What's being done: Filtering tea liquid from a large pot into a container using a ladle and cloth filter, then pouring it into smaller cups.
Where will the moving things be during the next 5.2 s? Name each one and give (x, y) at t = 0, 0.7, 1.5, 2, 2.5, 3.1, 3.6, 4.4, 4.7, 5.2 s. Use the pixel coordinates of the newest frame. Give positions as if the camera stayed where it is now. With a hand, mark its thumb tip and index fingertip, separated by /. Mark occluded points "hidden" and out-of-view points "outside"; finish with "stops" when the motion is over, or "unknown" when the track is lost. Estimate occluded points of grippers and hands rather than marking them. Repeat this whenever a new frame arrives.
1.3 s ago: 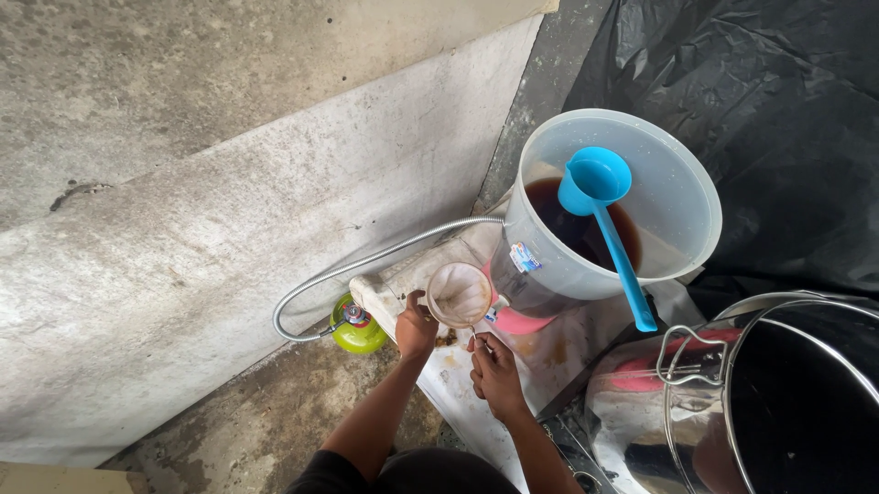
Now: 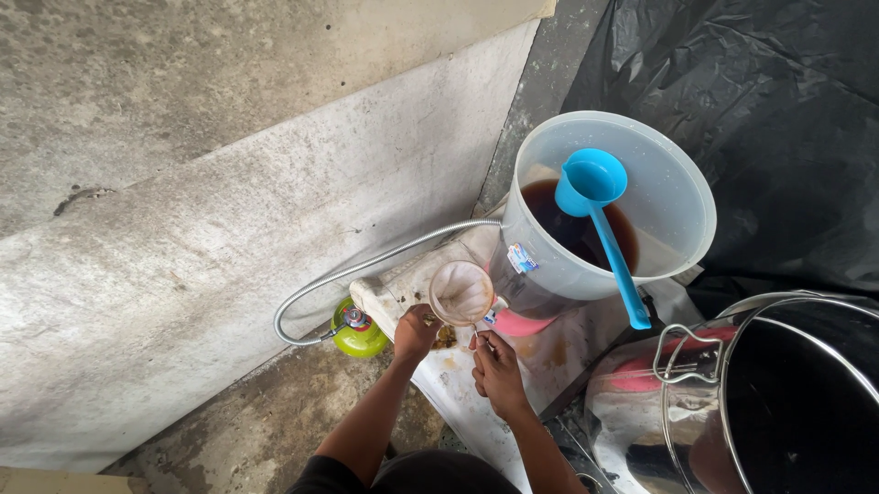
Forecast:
round cloth filter with wire handle: (461, 294) (457, 299) (455, 317) (456, 315) (451, 316) (447, 316) (453, 316) (442, 324) stops
left hand: (442, 320)/(436, 307) (428, 309)/(426, 303) (419, 315)/(425, 299) (421, 315)/(424, 305) (424, 298)/(432, 302) (440, 330)/(447, 323) (433, 309)/(437, 308) (428, 308)/(421, 301) (428, 315)/(432, 304) (428, 311)/(430, 307)
right hand: (479, 334)/(474, 353) (479, 339)/(473, 358) (480, 357)/(478, 375) (483, 354)/(481, 371) (479, 354)/(478, 372) (476, 355)/(476, 372) (481, 356)/(480, 373) (473, 364)/(471, 379) stops

